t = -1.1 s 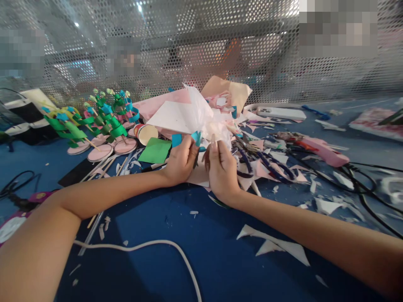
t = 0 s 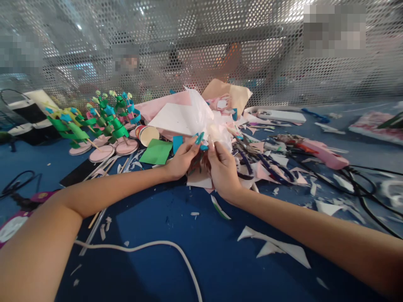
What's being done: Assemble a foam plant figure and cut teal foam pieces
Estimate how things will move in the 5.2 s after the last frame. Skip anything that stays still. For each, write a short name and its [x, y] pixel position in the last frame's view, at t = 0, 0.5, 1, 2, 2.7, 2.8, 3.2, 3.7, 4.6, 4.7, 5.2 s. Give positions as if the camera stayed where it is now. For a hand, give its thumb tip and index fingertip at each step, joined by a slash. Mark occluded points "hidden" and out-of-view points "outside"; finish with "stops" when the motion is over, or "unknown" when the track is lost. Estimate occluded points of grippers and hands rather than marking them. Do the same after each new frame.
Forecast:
teal foam strip: [201, 139] [201, 142] [201, 143] [199, 143] [199, 141] [199, 141] [199, 142] [198, 141] [198, 141] [198, 141] [207, 149]
left hand: [204, 141]/[201, 149] [205, 144]/[198, 153] [206, 145]/[199, 155] [205, 149]/[199, 156] [204, 150]/[196, 158] [204, 150]/[197, 158] [202, 147]/[197, 157] [203, 146]/[201, 153] [200, 147]/[200, 153] [200, 146]/[198, 154] [208, 153]/[205, 142]

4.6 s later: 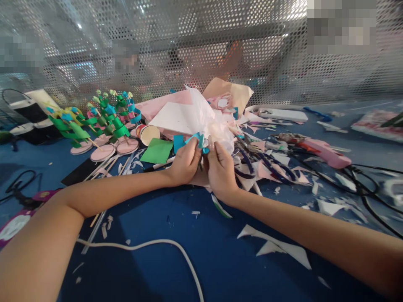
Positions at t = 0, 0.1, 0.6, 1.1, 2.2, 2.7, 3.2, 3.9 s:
teal foam strip: [200, 140] [200, 140] [209, 148] [210, 148] [211, 153] [207, 146] [202, 143] [202, 145]
left hand: [202, 146]/[201, 152] [201, 145]/[200, 153] [210, 153]/[206, 141] [206, 149]/[216, 142] [209, 155]/[209, 145] [207, 149]/[201, 157] [203, 147]/[197, 157] [202, 150]/[200, 159]
right hand: [209, 143]/[208, 156] [213, 142]/[210, 159] [209, 142]/[212, 154] [219, 140]/[213, 157] [213, 138]/[209, 157] [216, 139]/[213, 159] [209, 146]/[209, 161] [207, 150]/[211, 163]

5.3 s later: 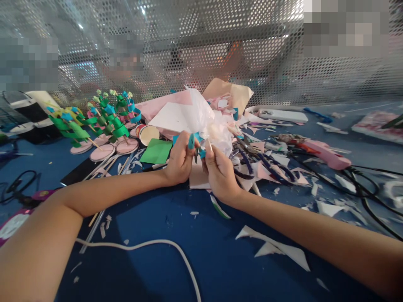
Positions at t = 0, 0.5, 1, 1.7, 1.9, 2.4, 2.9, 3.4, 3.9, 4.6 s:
teal foam strip: [194, 141] [197, 143] [197, 144] [197, 143] [196, 141] [197, 141] [199, 143] [209, 151] [210, 151] [202, 143]
short wooden stick: [210, 147] [210, 143] [209, 145] hidden hidden hidden hidden hidden hidden [211, 167]
left hand: [195, 149]/[200, 151] [198, 150]/[201, 156] [198, 151]/[200, 157] [197, 154]/[202, 154] [197, 148]/[198, 153] [198, 150]/[201, 154] [199, 152]/[200, 157] [204, 152]/[207, 147] [206, 151]/[204, 144] [205, 145]/[200, 141]
right hand: [207, 149]/[206, 164] [208, 146]/[208, 162] [205, 150]/[208, 163] [206, 152]/[210, 167] [210, 148]/[211, 160] [204, 153]/[210, 165] [206, 153]/[212, 167] [216, 147]/[213, 158] [222, 139]/[210, 151] [224, 146]/[215, 156]

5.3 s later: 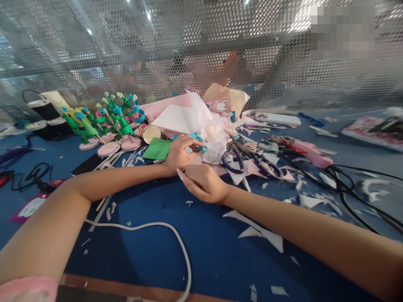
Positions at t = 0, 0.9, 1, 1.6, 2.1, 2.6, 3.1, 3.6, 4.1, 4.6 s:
teal foam strip: [199, 147] [184, 133] [185, 134] hidden hidden hidden hidden hidden hidden [197, 141]
large blue-handled scissors: [236, 158] [236, 158] [236, 158] [236, 158] [236, 158] [236, 158] [236, 158] [236, 158] [239, 158] [244, 153]
left hand: [202, 151]/[202, 147] [179, 133]/[189, 131] [177, 134]/[187, 133] [161, 129]/[167, 120] [175, 128]/[175, 126] [149, 147]/[150, 140] [120, 179]/[125, 164] [115, 171]/[121, 157] [130, 155]/[134, 146] [199, 142]/[197, 137]
right hand: [181, 177]/[195, 188] [172, 183]/[188, 196] [172, 183]/[189, 195] [172, 183]/[188, 192] [172, 169]/[181, 162] [179, 156]/[189, 167] [170, 162]/[168, 157] [226, 145]/[233, 147] [232, 162]/[243, 151] [240, 161]/[252, 164]

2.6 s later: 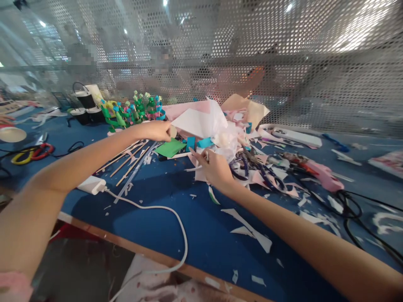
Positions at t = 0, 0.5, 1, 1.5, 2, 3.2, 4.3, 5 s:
teal foam strip: hidden hidden hidden hidden [211, 143] [205, 139] [207, 137] [234, 127]
long wooden stick: hidden hidden hidden hidden [208, 145] [203, 143] [205, 142] [217, 117]
large blue-handled scissors: [241, 166] [241, 166] [241, 166] [247, 165] [252, 160] [280, 131] [258, 133] [252, 135]
green foam sheet: [170, 148] [170, 148] [170, 148] [170, 148] [171, 139] [174, 131] [174, 132] [177, 147]
left hand: [170, 142]/[172, 137] [143, 164]/[147, 153] [141, 156]/[147, 146] [154, 146]/[158, 139] [212, 145]/[212, 140] [206, 144]/[208, 143] [208, 144]/[213, 139] [236, 129]/[236, 130]
right hand: [193, 153]/[201, 164] [186, 156]/[184, 153] [236, 151]/[242, 154] [240, 167]/[253, 159] [246, 167]/[258, 171] [273, 137]/[270, 130] [252, 142]/[251, 135] [249, 151]/[254, 141]

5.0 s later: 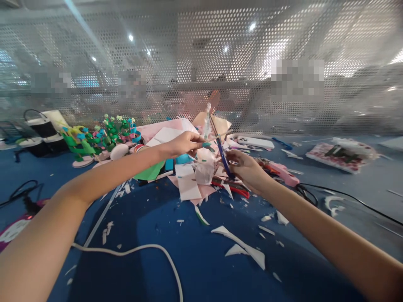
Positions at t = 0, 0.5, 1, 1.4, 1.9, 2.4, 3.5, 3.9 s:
teal foam strip: [205, 145] [191, 129] [197, 146] [190, 147] [186, 160] [186, 166] stops
long wooden stick: [189, 137] [193, 122] [192, 132] [192, 141] [185, 165] stops
large blue-handled scissors: [221, 151] [237, 149] [252, 146] [234, 163] [219, 172] [217, 176] [214, 176] hidden
green foam sheet: [149, 172] [149, 172] [149, 172] [149, 172] [151, 158] stops
left hand: [207, 147]/[208, 148] [190, 134]/[192, 130] [199, 148]/[200, 146] [190, 151]/[191, 149] [186, 166]/[187, 165] [183, 168]/[187, 169] [187, 167]/[189, 167] [185, 169]/[189, 167]
right hand: [222, 167]/[224, 156] [234, 158]/[236, 155] [244, 143]/[247, 151] [240, 155]/[228, 171] [217, 168]/[212, 174] [202, 185]/[210, 181] [201, 173]/[213, 182] unknown

